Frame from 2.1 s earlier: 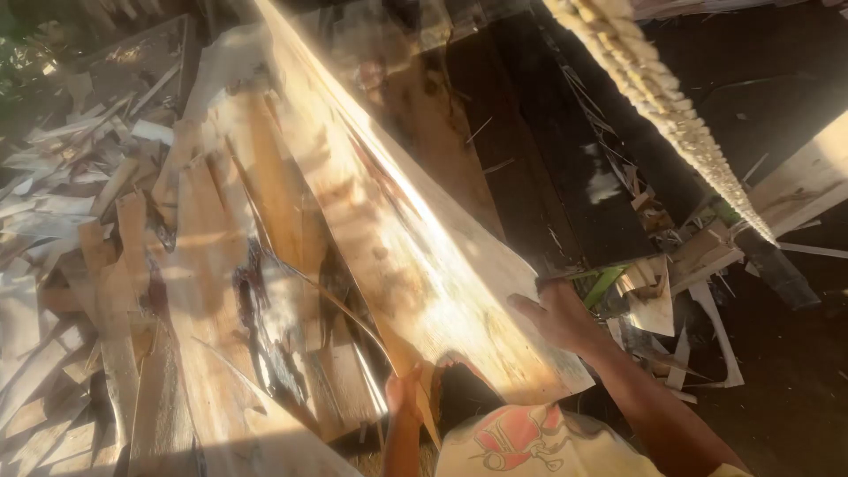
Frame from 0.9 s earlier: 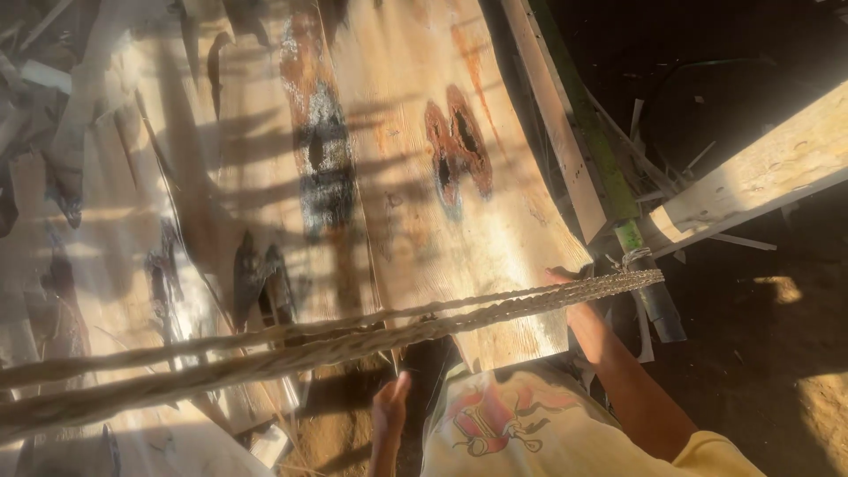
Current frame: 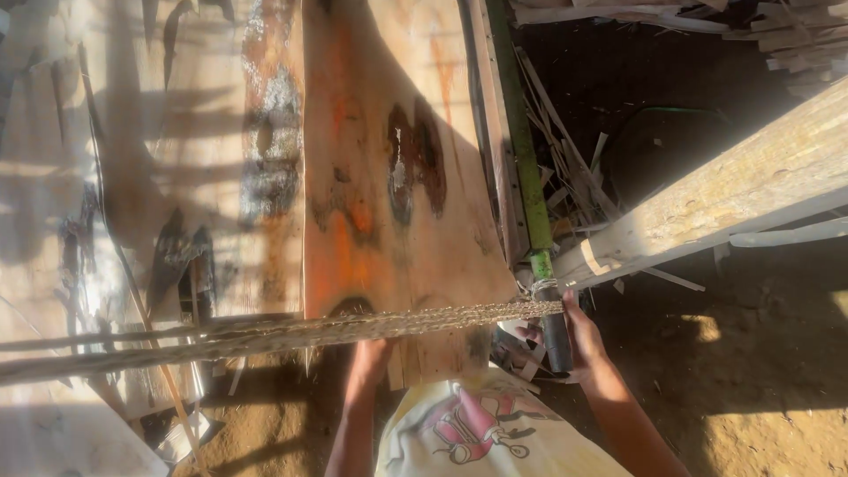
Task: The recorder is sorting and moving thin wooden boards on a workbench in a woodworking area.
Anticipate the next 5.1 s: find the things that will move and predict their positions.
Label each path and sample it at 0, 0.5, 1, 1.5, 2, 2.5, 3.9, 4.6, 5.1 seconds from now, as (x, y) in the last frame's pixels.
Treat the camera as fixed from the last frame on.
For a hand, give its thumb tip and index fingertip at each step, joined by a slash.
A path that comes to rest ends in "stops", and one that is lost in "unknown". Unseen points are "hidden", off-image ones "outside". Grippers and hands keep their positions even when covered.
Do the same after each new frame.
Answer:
wide knotted wood veneer sheet: (395, 179) (403, 182) (414, 170) (408, 179) (409, 179) (406, 195) (398, 177) (394, 165) (406, 171)
green cutter lever with blade: (522, 166) (424, 164) (406, 156) (426, 156) (479, 160) (508, 192) (541, 184) (541, 184) (529, 168)
left hand: (399, 328)/(399, 329) (402, 326)/(401, 315) (399, 281)/(410, 292) (409, 291)/(404, 277) (409, 292)/(406, 279) (407, 293)/(404, 280) (373, 305)/(387, 305) (331, 374)/(354, 332) (383, 325)/(393, 321)
right hand: (551, 309)/(534, 305) (555, 323)/(558, 288) (555, 323)/(558, 292) (555, 325)/(559, 291) (539, 340)/(545, 309) (529, 346)/(536, 339) (478, 282)/(493, 263) (483, 295)/(493, 275) (540, 335)/(540, 316)

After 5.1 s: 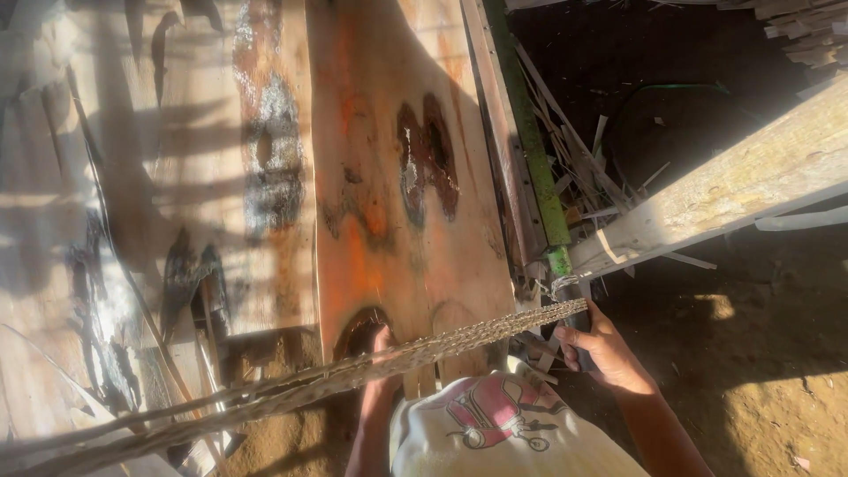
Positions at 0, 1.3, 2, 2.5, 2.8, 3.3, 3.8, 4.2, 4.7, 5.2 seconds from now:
wide knotted wood veneer sheet: (404, 179) (418, 173) (424, 157) (430, 167) (415, 172) (418, 155) (432, 139) (430, 137) (454, 146) (424, 162)
green cutter lever with blade: (535, 166) (534, 159) (528, 137) (535, 151) (531, 142) (512, 154) (512, 145) (518, 157) (541, 159) (517, 174)
left hand: (400, 336)/(409, 331) (397, 328)/(396, 323) (407, 326)/(397, 309) (408, 313)/(414, 315) (398, 303)/(420, 312) (424, 312)/(424, 307) (425, 290)/(419, 279) (431, 281)/(394, 274) (446, 282)/(436, 265) (429, 283)/(432, 280)
right hand: (565, 331)/(561, 311) (548, 339)/(549, 291) (535, 333)/(535, 287) (549, 329)/(545, 289) (546, 320)/(548, 289) (533, 332)/(539, 300) (524, 337)/(537, 302) (530, 339)/(545, 307) (563, 330)/(569, 303) (539, 334)/(545, 315)

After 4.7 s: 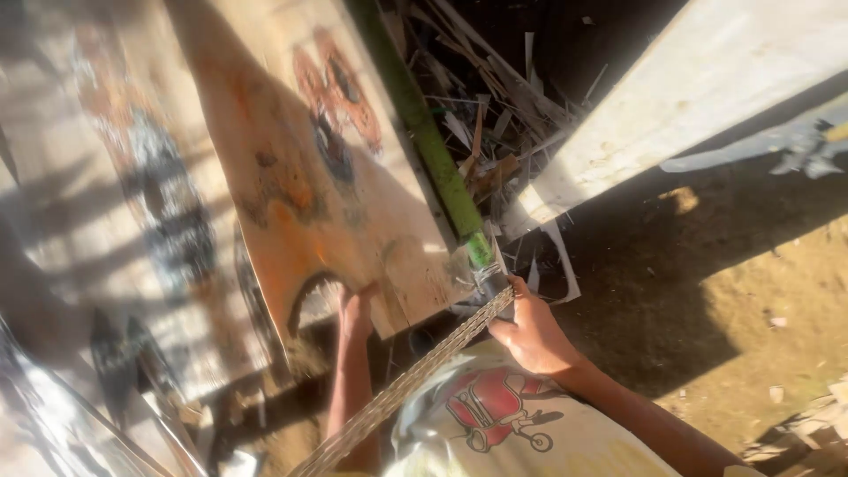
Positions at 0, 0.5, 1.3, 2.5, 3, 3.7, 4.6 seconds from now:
wide knotted wood veneer sheet: (318, 152) (292, 178) (305, 139) (217, 210) (217, 210) (217, 210) (246, 196)
green cutter lever with blade: (424, 139) (416, 153) (396, 154) (396, 154) (396, 154) (436, 134) (413, 133)
narrow cut veneer strip: hidden hidden (419, 151) (403, 116) (320, 127) (5, 221) (50, 268)
left hand: (377, 285)/(364, 268) (362, 288)/(366, 282) (343, 296)/(315, 285) (369, 255)/(356, 235) (355, 140)/(352, 109) (210, 324)/(174, 324) (272, 278)/(273, 262)
right hand: (488, 320)/(492, 287) (476, 319)/(480, 295) (456, 286)/(471, 271) (481, 222)/(481, 216) (422, 234)/(420, 214) (511, 261)/(497, 262) (480, 325)/(474, 288)

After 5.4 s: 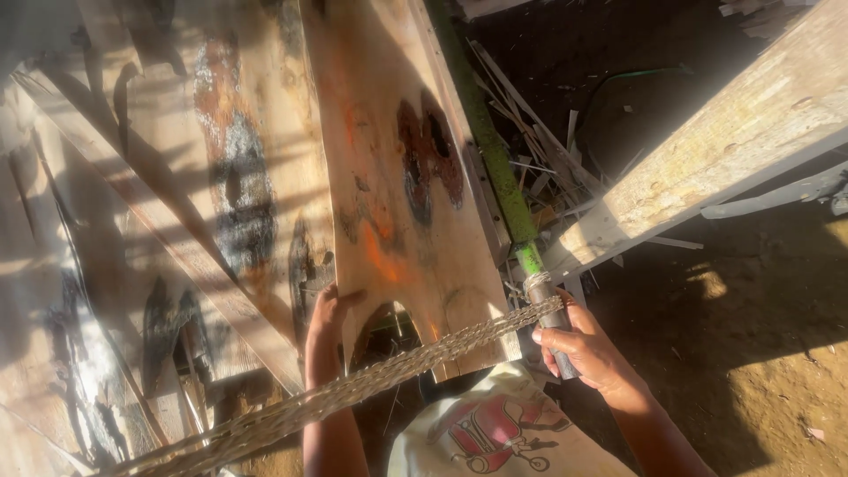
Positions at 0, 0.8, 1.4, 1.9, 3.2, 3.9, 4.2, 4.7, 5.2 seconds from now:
wide knotted wood veneer sheet: (404, 186) (482, 155) (447, 156) (457, 150) (410, 184) (404, 178) (403, 181) (381, 187) (398, 201)
green cutter lever with blade: (490, 159) (477, 145) (483, 145) (471, 151) (514, 185) (498, 187) (488, 183) (483, 173) (488, 159)
left hand: (362, 293)/(362, 281) (376, 292)/(374, 280) (375, 296)/(358, 289) (382, 296)/(366, 286) (377, 256)/(372, 242) (362, 273)/(355, 261) (350, 288)/(343, 280) (350, 284)/(346, 266) (386, 320)/(379, 291)
right hand: (538, 334)/(534, 293) (524, 336)/(521, 289) (534, 334)/(534, 292) (518, 335)/(526, 302) (541, 332)/(544, 304) (519, 340)/(533, 314) (515, 336)/(522, 308) (523, 337)/(520, 320) (533, 344)/(531, 307)

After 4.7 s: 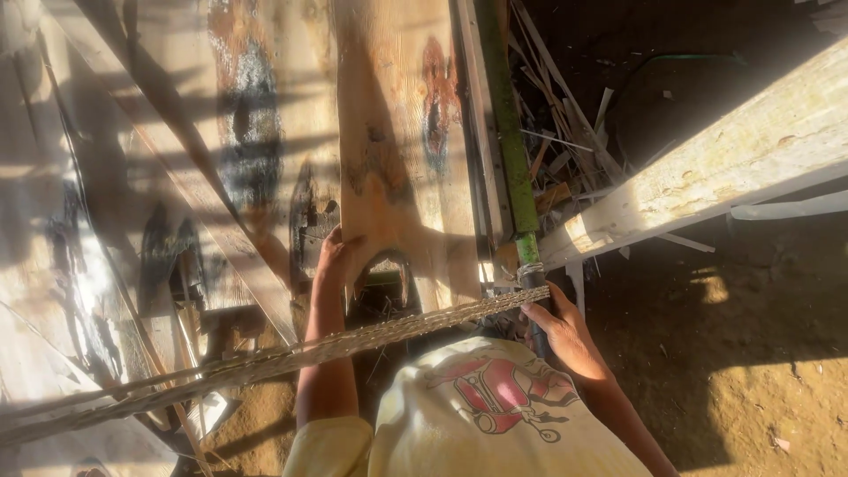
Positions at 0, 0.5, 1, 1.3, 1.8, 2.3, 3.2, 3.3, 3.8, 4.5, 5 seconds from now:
wide knotted wood veneer sheet: (404, 139) (421, 148) (423, 143) (422, 134) (410, 138) (408, 137) (413, 123) (414, 128) (448, 143) (442, 142) (440, 156)
green cutter lever with blade: (509, 139) (517, 124) (517, 121) (519, 121) (514, 111) (512, 119) (499, 125) (496, 124) (528, 153) (516, 155) (523, 140)
left hand: (363, 238)/(360, 221) (394, 275)/(390, 247) (396, 289)/(398, 270) (404, 286)/(402, 273) (391, 277)/(388, 258) (403, 279)/(392, 258) (399, 263)/(391, 241) (403, 261)/(394, 242) (421, 220)/(415, 196) (423, 221)/(414, 194) (430, 278)/(424, 246)
right hand: (526, 307)/(526, 290) (536, 313)/(539, 278) (528, 313)/(532, 277) (520, 314)/(529, 270) (518, 314)/(528, 271) (520, 319)/(527, 281) (508, 325)/(522, 298) (508, 329)/(524, 298) (544, 328)/(559, 296) (536, 330)/(549, 302) (543, 329)/(544, 306)

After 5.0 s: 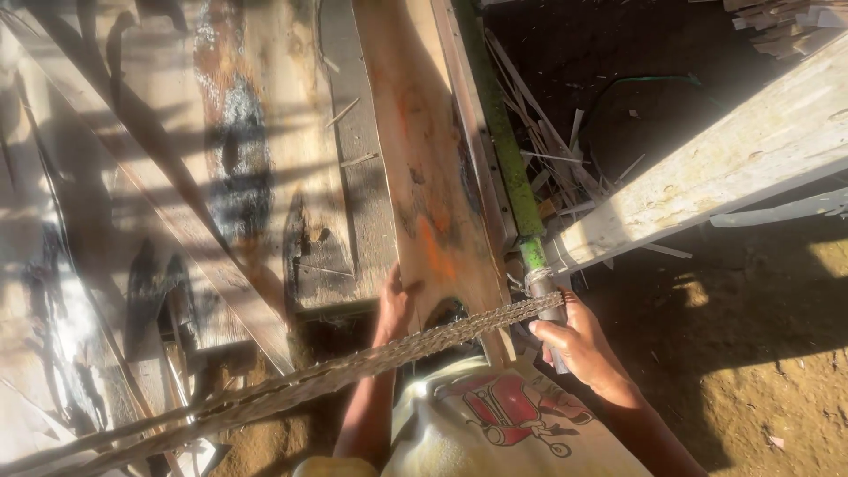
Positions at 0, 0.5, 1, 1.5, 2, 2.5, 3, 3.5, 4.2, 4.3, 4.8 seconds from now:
wide knotted wood veneer sheet: (424, 166) (435, 168) (411, 161) (417, 145) (420, 142) (428, 144) (421, 143) (421, 146) (425, 146) (435, 150) (440, 166)
left hand: (421, 285)/(412, 253) (429, 291)/(423, 264) (417, 290)/(413, 271) (424, 283)/(415, 261) (428, 284)/(419, 264) (428, 280)/(413, 255) (430, 285)/(419, 258) (431, 281)/(421, 264) (430, 279)/(422, 255) (432, 272)/(427, 248) (433, 259)/(429, 233)
right hand: (534, 325)/(533, 303) (528, 328)/(530, 300) (514, 334)/(521, 298) (522, 335)/(529, 293) (518, 337)/(524, 304) (521, 340)/(528, 303) (522, 340)/(530, 307) (520, 340)/(527, 304) (517, 334)/(522, 299) (522, 333)/(525, 297) (530, 319)/(536, 296)

